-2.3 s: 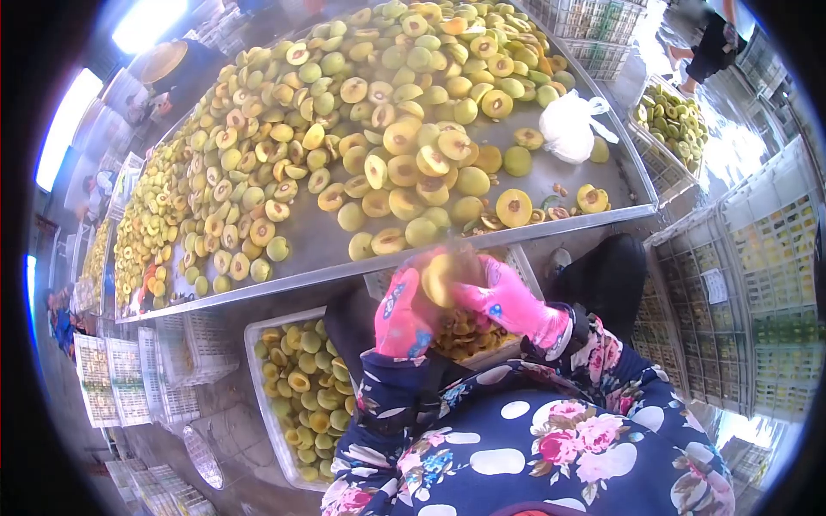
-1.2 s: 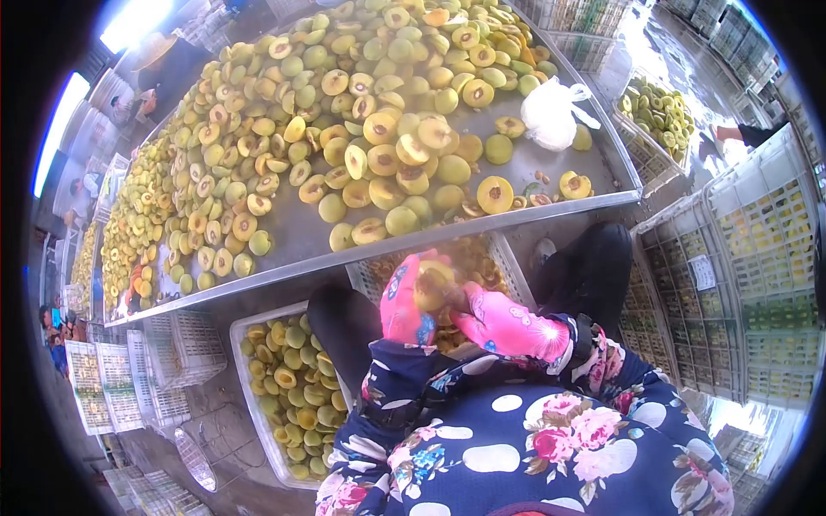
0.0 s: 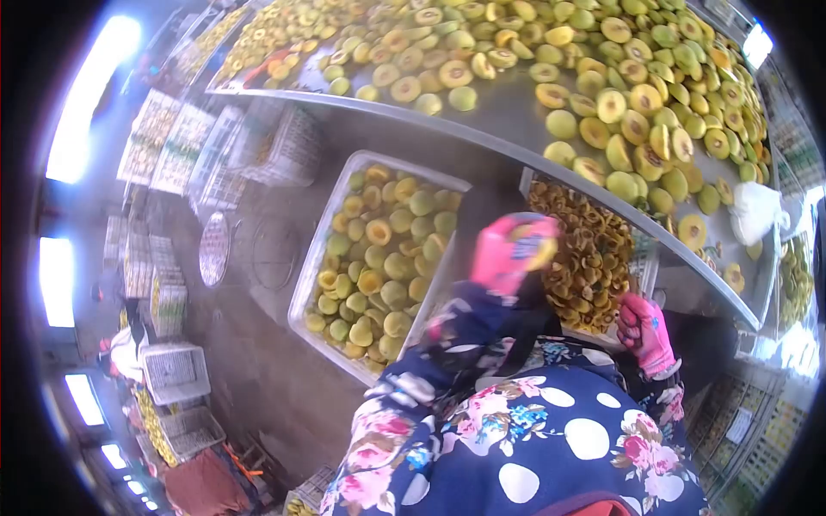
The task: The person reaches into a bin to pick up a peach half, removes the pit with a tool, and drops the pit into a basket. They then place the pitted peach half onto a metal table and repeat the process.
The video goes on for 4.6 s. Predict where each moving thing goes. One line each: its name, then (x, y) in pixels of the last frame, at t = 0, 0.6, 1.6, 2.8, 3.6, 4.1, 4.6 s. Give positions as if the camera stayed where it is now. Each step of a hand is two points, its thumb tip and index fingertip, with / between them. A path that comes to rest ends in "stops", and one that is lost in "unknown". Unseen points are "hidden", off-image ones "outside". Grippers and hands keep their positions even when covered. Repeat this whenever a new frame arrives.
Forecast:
metal pitting tool: hidden (625, 295) (680, 236) (655, 261) (635, 276) (648, 286) (630, 304)
yellow-green peach half: (552, 95) (552, 95) (597, 124) (640, 231) (641, 255) (641, 253) (328, 235)
left hand: (548, 239)/(545, 219) (327, 289)/(312, 289) (599, 129)/(591, 113) (630, 200)/(643, 199) (641, 227)/(643, 229) (635, 224)/(646, 231) (337, 232)/(331, 227)
right hand: (630, 297)/(625, 304) (616, 309)/(622, 328) (671, 253)/(662, 252) (647, 284)/(654, 270) (630, 300)/(634, 292) (644, 306)/(638, 314) (621, 315)/(625, 331)

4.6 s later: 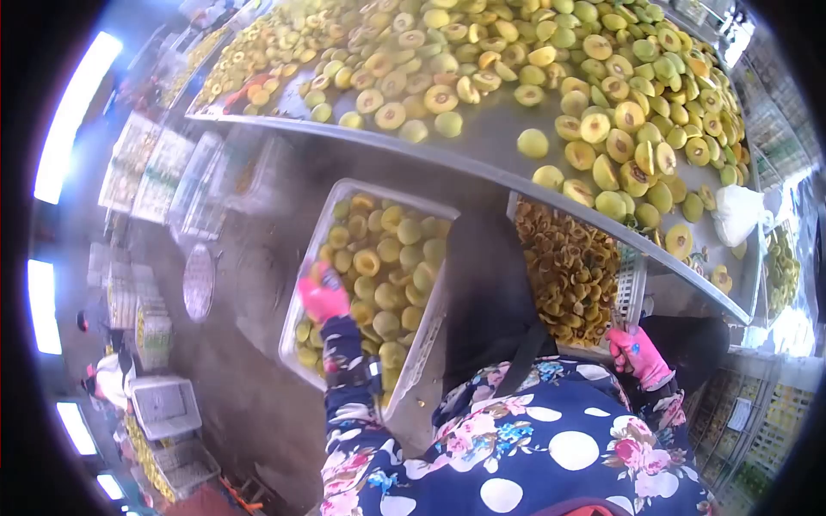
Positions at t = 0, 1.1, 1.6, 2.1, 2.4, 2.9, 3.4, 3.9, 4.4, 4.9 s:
metal pitting tool: (619, 321) (623, 318) (651, 280) (637, 283) (629, 293) (616, 311) (633, 313) (622, 312) (639, 312) (618, 324)
yellow-green peach half: (529, 94) (566, 97) (612, 203) (645, 261) (654, 273) (636, 293) (629, 294) (625, 299) hidden hidden
left hand: (326, 268)/(320, 264) (562, 97)/(552, 92) (578, 170)/(603, 178) (618, 220)/(639, 236) (632, 231)/(645, 249) (626, 259)/(627, 271) (615, 262)/(625, 276) (618, 267)/(625, 288) (625, 275)/(608, 275) (310, 301)/(312, 301)
right hand: (611, 332)/(617, 346) (618, 327)/(617, 334) (650, 306)/(643, 303) (633, 308)/(635, 285) (628, 316)/(629, 295) (616, 331)/(613, 326) (626, 335)/(637, 358) (618, 332)/(617, 351) (632, 328)/(634, 340) (610, 334)/(616, 347)

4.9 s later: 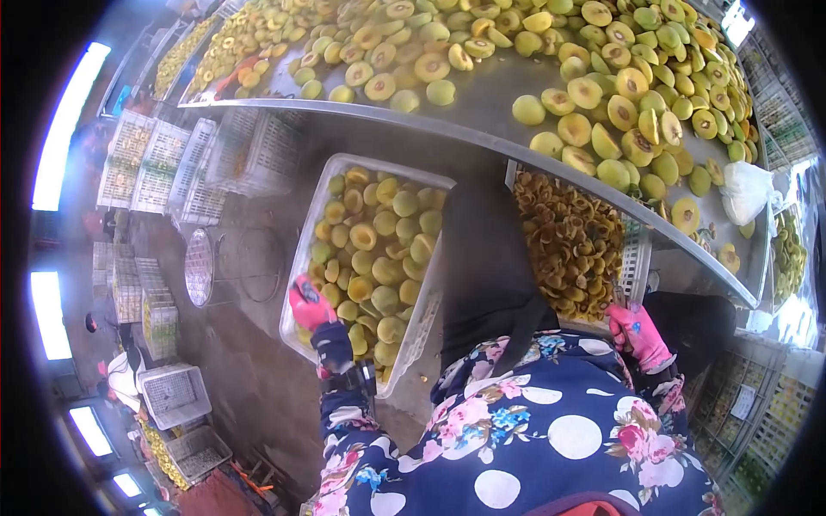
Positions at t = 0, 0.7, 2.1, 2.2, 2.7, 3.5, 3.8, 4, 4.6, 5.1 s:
metal pitting tool: (618, 298) (626, 299) (647, 267) (649, 267) (631, 268) (619, 291) (621, 299) (625, 287) (627, 293) (629, 298)
yellow-green peach half: (528, 110) (528, 110) (616, 234) (617, 237) (625, 250) (618, 265) (600, 260) hidden hidden hidden
left hand: (305, 277)/(308, 277) (499, 102)/(488, 85) (608, 190)/(631, 205) (612, 194)/(632, 208) (620, 205)/(634, 217) (620, 237)/(622, 241) (603, 228)/(609, 237) (475, 245)/(473, 238) (335, 325)/(323, 324) (477, 114)/(478, 94)
right hand: (611, 308)/(617, 322) (618, 308)/(618, 317) (645, 290)/(636, 282) (646, 293)/(640, 282) (630, 289)/(630, 268) (613, 314)/(609, 325) (624, 322)/(614, 335) (624, 299)/(618, 310) (617, 311)/(618, 324) (623, 315)/(620, 327)

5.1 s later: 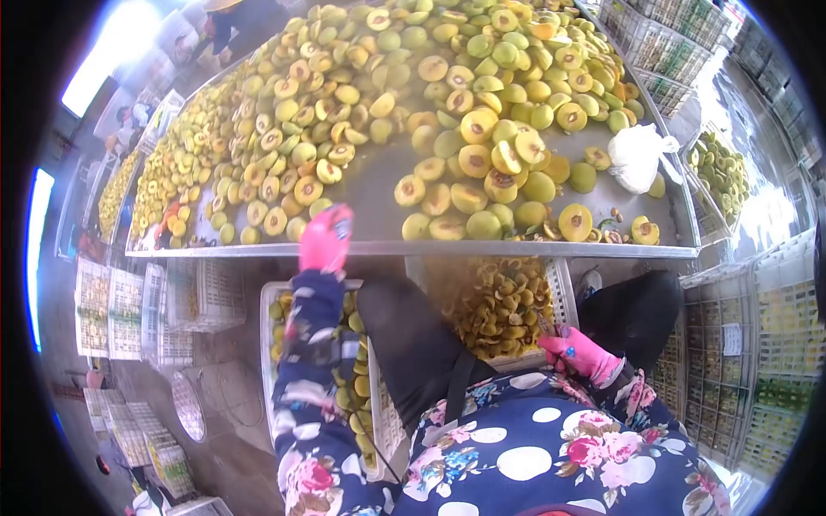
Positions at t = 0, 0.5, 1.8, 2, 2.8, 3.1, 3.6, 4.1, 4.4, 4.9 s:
metal pitting tool: (546, 324) (537, 312) (504, 324) (504, 325) (539, 314) (540, 314) (541, 314) (557, 313) (575, 305) (527, 286)
yellow-green peach half: (409, 191) (410, 197) (495, 302) (494, 302) (307, 433) hidden hidden hidden hidden hidden
yellow-green peach half: (430, 169) (430, 169) (430, 169) (430, 169) (430, 169) (430, 169) (430, 169) (430, 169) (435, 168) (436, 234)
left hand: (345, 226)/(342, 207) (421, 192)/(407, 186) (482, 272)/(496, 278) (476, 274)/(493, 276) (291, 431)/(293, 420) (345, 450)/(330, 450) (351, 453)/(347, 456) (345, 209)/(340, 205) (438, 171)/(418, 158) (417, 224)/(433, 208)
right hand: (544, 342)/(548, 352) (539, 333)/(537, 332) (504, 343)/(512, 330) (504, 345)/(506, 354) (544, 319)/(539, 330) (536, 325)/(532, 334) (540, 326)/(539, 335) (551, 328)/(552, 337) (571, 319)/(572, 326) (531, 311)/(526, 307)

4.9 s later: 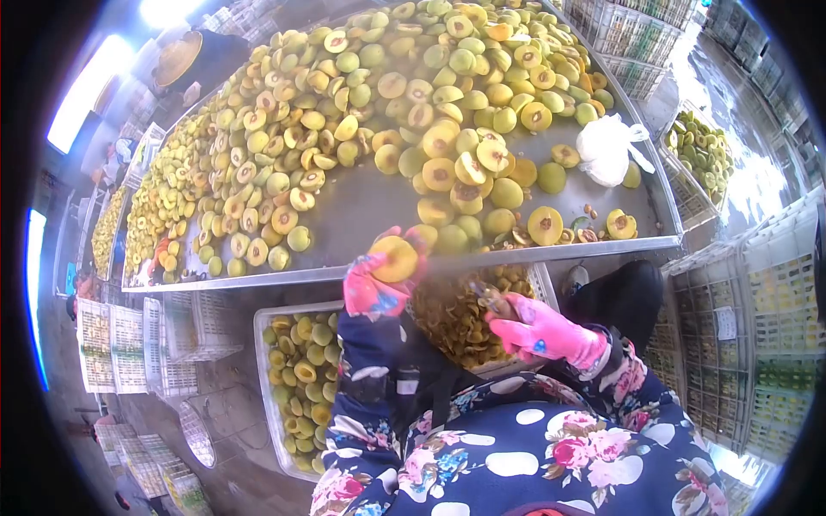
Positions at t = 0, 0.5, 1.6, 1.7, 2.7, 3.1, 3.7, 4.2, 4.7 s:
metal pitting tool: (492, 299) (468, 315) (489, 317) (501, 319) (480, 310) (479, 316) (470, 332) (483, 326) (505, 331)
yellow-green peach half: (394, 259) (441, 301) (360, 326) hidden hidden hidden hidden hidden hidden
yellow-green peach half: (408, 225) (408, 225) (408, 225) (408, 225) (436, 288) (461, 296) (460, 310) (391, 315) hidden
left hand: (376, 250)/(393, 231) (410, 274)/(445, 264) (339, 315)/(346, 299) (319, 332)/(311, 319) (410, 263)/(441, 258) (448, 276)/(458, 267) (445, 290)/(456, 287) (376, 308)/(378, 299) (392, 241)/(372, 233)
right hand: (496, 324)/(494, 319) (466, 341)/(468, 315) (506, 338)/(501, 356) (509, 339)/(510, 355) (479, 333)/(478, 327) (482, 339)/(490, 324) (471, 354)/(475, 356) (494, 346)/(495, 357) (506, 350)/(509, 348)

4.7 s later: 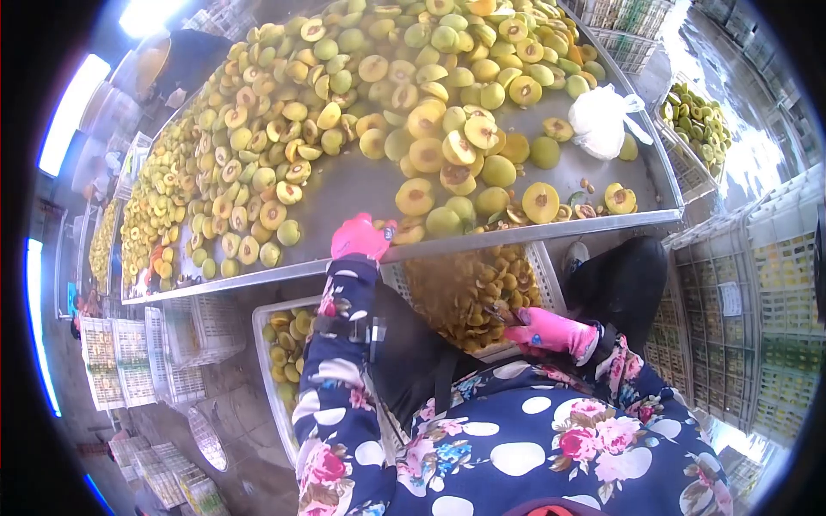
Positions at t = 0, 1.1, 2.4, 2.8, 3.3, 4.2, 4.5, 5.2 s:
metal pitting tool: (505, 315) (488, 299) (474, 325) (469, 329) (492, 325) (487, 298) (472, 296) (474, 306)
yellow-green peach half: (382, 228) (460, 295) (455, 301) (459, 300) hidden hidden hidden hidden
yellow-green peach half: (408, 232) (408, 232) (408, 232) (408, 232) (408, 232) (408, 240) (439, 278) (456, 292)
left hand: (383, 228)/(361, 221) (439, 292)/(465, 263) (435, 280)/(451, 274) (438, 281)/(456, 277) (309, 337)/(308, 332) (408, 235)/(403, 216) (417, 262)/(435, 244) (443, 269)/(450, 262)
right hand: (507, 334)/(510, 332) (487, 316)/(480, 315) (472, 347)/(471, 333) (472, 351)/(477, 364) (496, 344)/(506, 347) (490, 323)/(492, 323) (472, 320)/(474, 316) (476, 324)/(465, 311)

